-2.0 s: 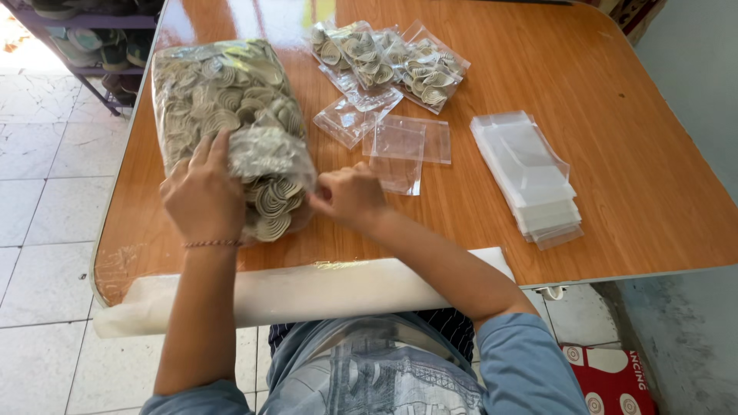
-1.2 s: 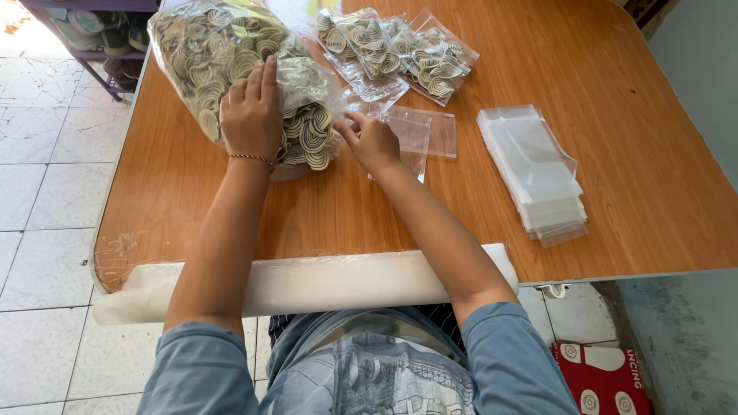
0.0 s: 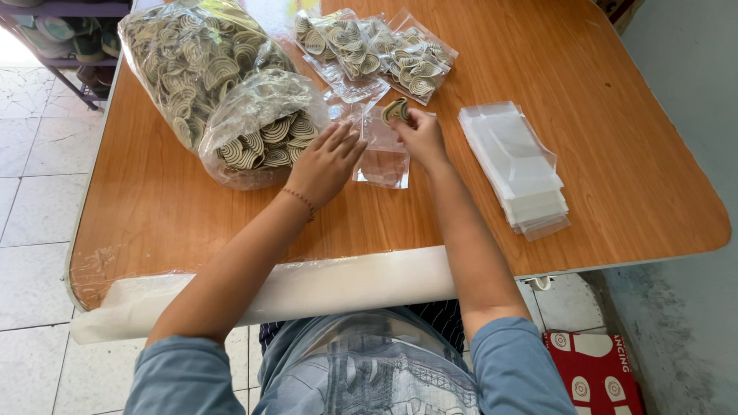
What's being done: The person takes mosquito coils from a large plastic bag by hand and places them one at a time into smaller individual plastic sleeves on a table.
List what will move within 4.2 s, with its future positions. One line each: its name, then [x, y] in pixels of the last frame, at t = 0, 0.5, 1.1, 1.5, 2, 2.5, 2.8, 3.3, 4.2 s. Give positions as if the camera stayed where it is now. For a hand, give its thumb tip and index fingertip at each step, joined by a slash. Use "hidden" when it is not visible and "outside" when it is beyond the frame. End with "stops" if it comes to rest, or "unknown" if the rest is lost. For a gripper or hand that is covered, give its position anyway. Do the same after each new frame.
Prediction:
small clear plastic sleeve: [381, 130] [385, 131] [371, 128] [366, 115] [359, 97] [359, 102] [360, 106] [389, 144] [381, 140]
folded striped spiral coil: [395, 112] [414, 117] [430, 112] [424, 119] [412, 134] [403, 141] [409, 135] [428, 134] [398, 132]
left hand: [353, 159]/[367, 143] [362, 139]/[360, 135] [365, 163]/[367, 159] [361, 148]/[362, 134] [380, 138]/[375, 122] [368, 148]/[362, 142] [383, 157]/[381, 147] [388, 183]/[390, 105] [400, 165]/[370, 101]
right hand: [386, 120]/[391, 125] [412, 123]/[410, 125] [428, 117]/[430, 115] [405, 117]/[410, 120] [375, 134]/[396, 132] [381, 137]/[399, 139] [381, 136]/[402, 135] [392, 153]/[418, 136] [405, 129]/[401, 126]

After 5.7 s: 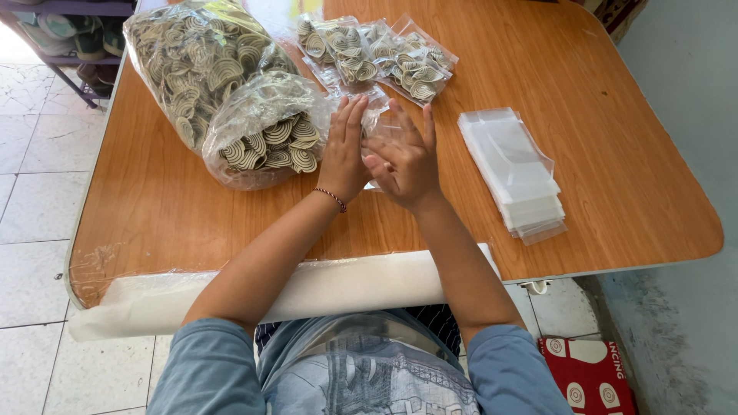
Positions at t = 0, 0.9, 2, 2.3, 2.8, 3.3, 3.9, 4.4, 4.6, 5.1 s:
small clear plastic sleeve: [376, 127] [382, 133] [349, 125] [378, 104] [376, 109] [385, 121] [388, 126] [395, 128] [390, 127] [382, 162]
folded striped spiral coil: [371, 148] [381, 150] [365, 145] [397, 127] [404, 128] [415, 135] [418, 137] [419, 135] [399, 130] [386, 164]
left hand: [391, 160]/[365, 102] [400, 170]/[381, 104] [315, 110]/[292, 55] [332, 108]/[319, 74] [337, 115]/[322, 83] [343, 127]/[342, 124] [346, 134]/[347, 123] [355, 133]/[352, 133] [355, 138]/[351, 135] [372, 164]/[361, 146]
right hand: [365, 158]/[361, 143] [379, 175]/[374, 140] [394, 129]/[392, 134] [432, 111]/[428, 115] [440, 107]/[437, 111] [448, 107]/[439, 111] [454, 108]/[439, 112] [459, 104]/[445, 112] [450, 115]/[440, 125] [374, 195]/[364, 152]

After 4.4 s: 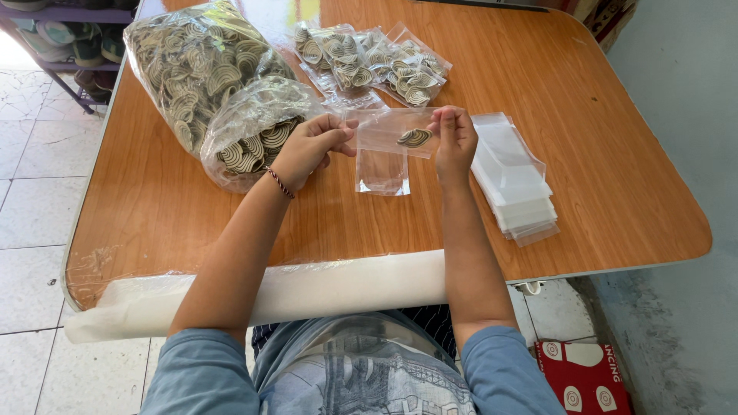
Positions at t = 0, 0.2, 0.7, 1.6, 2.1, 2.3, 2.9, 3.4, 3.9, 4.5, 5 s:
small clear plastic sleeve: [390, 130] [386, 130] [378, 164] [349, 146] [317, 139] [319, 134] [310, 130] [350, 151] [371, 150] [369, 151] [361, 160]
folded striped spiral coil: [414, 137] [394, 133] [381, 166] [344, 169] [313, 163] [316, 161] [327, 163] [338, 180] hidden hidden [333, 183]
round striped spiral coil: hidden hidden hidden hidden hidden hidden [337, 167] [375, 131] [415, 115] [369, 150] [349, 175]
left hand: [351, 135]/[348, 135] [351, 140]/[347, 138] [368, 166]/[357, 148] [365, 145]/[344, 98] [330, 119]/[314, 82] [327, 116]/[311, 80] [295, 94]/[294, 68] [371, 151]/[342, 99] [392, 174]/[356, 119] [394, 173]/[351, 117] [371, 155]/[344, 107]
right hand: [452, 108]/[438, 116] [444, 118]/[434, 128] [370, 196]/[360, 155] [372, 166]/[349, 133] [319, 198]/[315, 186] [323, 192]/[316, 180] [342, 168]/[336, 156] [390, 131]/[390, 118] [436, 116]/[439, 104] [383, 135]/[388, 136] [383, 134]/[383, 136]

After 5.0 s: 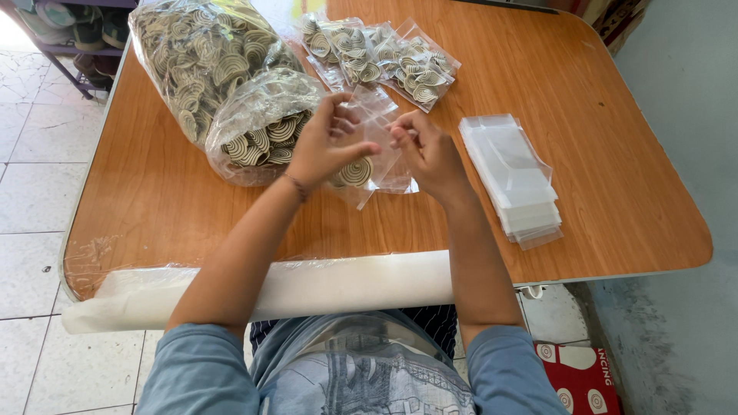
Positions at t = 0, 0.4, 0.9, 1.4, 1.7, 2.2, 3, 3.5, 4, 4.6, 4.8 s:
small clear plastic sleeve: [369, 156] [385, 138] [390, 128] [386, 125] [393, 130] [386, 135] [353, 93] [357, 102] [358, 121] [360, 154] [361, 154]
folded striped spiral coil: [339, 179] [348, 164] [354, 166] [357, 164] [365, 172] [360, 167] [336, 134] [334, 138] hidden hidden hidden
round striped spiral coil: [356, 171] [377, 156] [377, 156] [378, 152] [386, 158] [379, 157] [356, 122] [352, 130] [341, 145] [339, 170] [340, 171]
half-round striped spiral coil: [316, 200] [316, 200] [316, 200] [316, 200] [316, 200] [316, 200] [316, 200] [332, 200] [337, 194] [436, 123] [421, 127]
left hand: [379, 151]/[353, 101] [361, 148]/[371, 134] [367, 157]/[368, 140] [371, 152]/[369, 129] [379, 162]/[384, 138] [369, 148]/[368, 130] [331, 109]/[332, 102] [332, 112]/[333, 101] [335, 118]/[336, 113] [347, 144]/[349, 133] [347, 146]/[350, 133]
right hand: [393, 130]/[392, 132] [449, 114]/[454, 97] [387, 138]/[384, 133] [384, 137]/[381, 131] [389, 137]/[394, 122] [388, 135]/[400, 109] [324, 204]/[317, 187] [322, 209]/[322, 196] [341, 190]/[324, 190] [454, 123]/[448, 112] [439, 126]/[432, 116]

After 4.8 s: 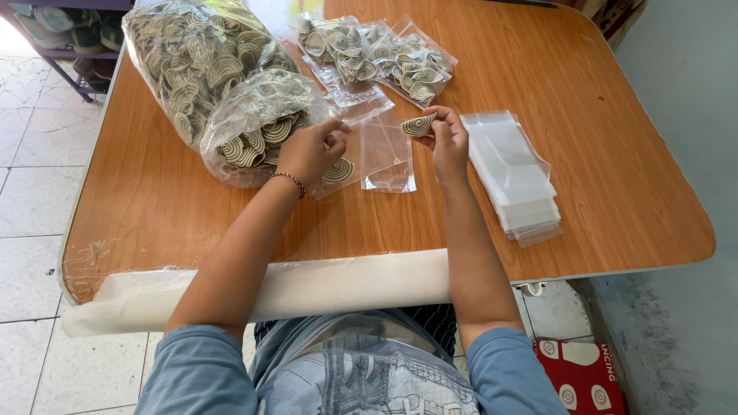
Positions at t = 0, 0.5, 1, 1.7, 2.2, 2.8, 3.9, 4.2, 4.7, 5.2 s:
small clear plastic sleeve: [357, 153] [361, 154] [365, 166] [357, 171] [382, 132] [366, 126] [363, 121] stops
folded striped spiral coil: hidden hidden hidden hidden [342, 125] [326, 97] [320, 92] [320, 91] [322, 82] [323, 81]
round striped spiral coil: [337, 171] [340, 173] [343, 183] [335, 186] [363, 141] [337, 119] [332, 116] [334, 115] [331, 110] [328, 109]
half-round striped spiral coil: [417, 126] [399, 135] [388, 154] [371, 172] [398, 133] [376, 128] [371, 116] [368, 121] [360, 110] [366, 108]
left hand: [343, 145]/[347, 133] [348, 147]/[351, 135] [354, 156]/[358, 149] [353, 162]/[356, 155] [357, 130]/[320, 83] [356, 123]/[343, 110] [360, 129]/[353, 110] [364, 127]/[360, 113] [361, 124]/[355, 114] [358, 124]/[355, 110]
right hand: [436, 124]/[428, 114] [417, 130]/[405, 122] [400, 146]/[404, 137] [383, 176]/[389, 171] [405, 139]/[410, 127] [382, 150]/[394, 143] [369, 144]/[393, 101] [386, 133]/[389, 126] [383, 138]/[381, 124] [380, 141]/[379, 130]

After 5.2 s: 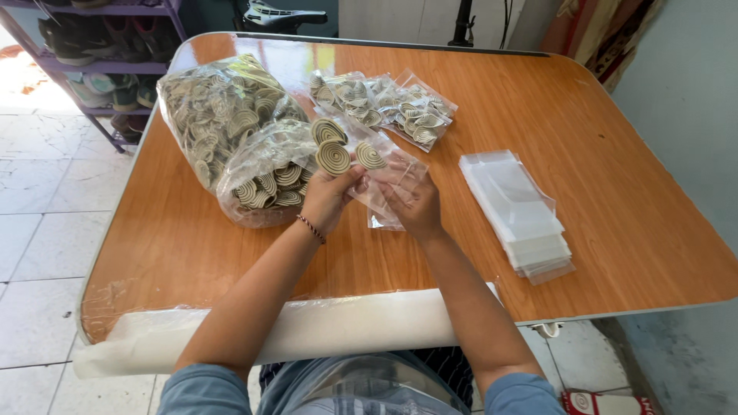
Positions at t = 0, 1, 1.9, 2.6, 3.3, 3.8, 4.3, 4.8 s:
small clear plastic sleeve: [367, 164] [363, 155] [360, 159] [371, 161] [381, 151] [401, 163] [381, 185] [377, 184]
folded striped spiral coil: [329, 134] [326, 128] [324, 129] [332, 137] [339, 150] [368, 168] [376, 197] [371, 197]
round striped spiral coil: [333, 158] [330, 152] [327, 153] [337, 156] [353, 161] [390, 177] [400, 206] [396, 199]
half-round striped spiral coil: [368, 156] [356, 148] [353, 149] [362, 149] [374, 151] [399, 161] [390, 218] [387, 217]
left hand: [361, 170]/[359, 158] [358, 164]/[352, 157] [355, 167]/[351, 162] [355, 162]/[357, 162] [355, 164]/[347, 161] [337, 166]/[379, 179] [386, 216]/[390, 202] [386, 207]/[385, 198]
right hand: [382, 186]/[380, 175] [378, 182]/[375, 169] [372, 187]/[369, 160] [395, 184]/[389, 172] [451, 156]/[408, 161] [413, 171]/[411, 169] [391, 183]/[384, 180] [387, 192]/[382, 187]

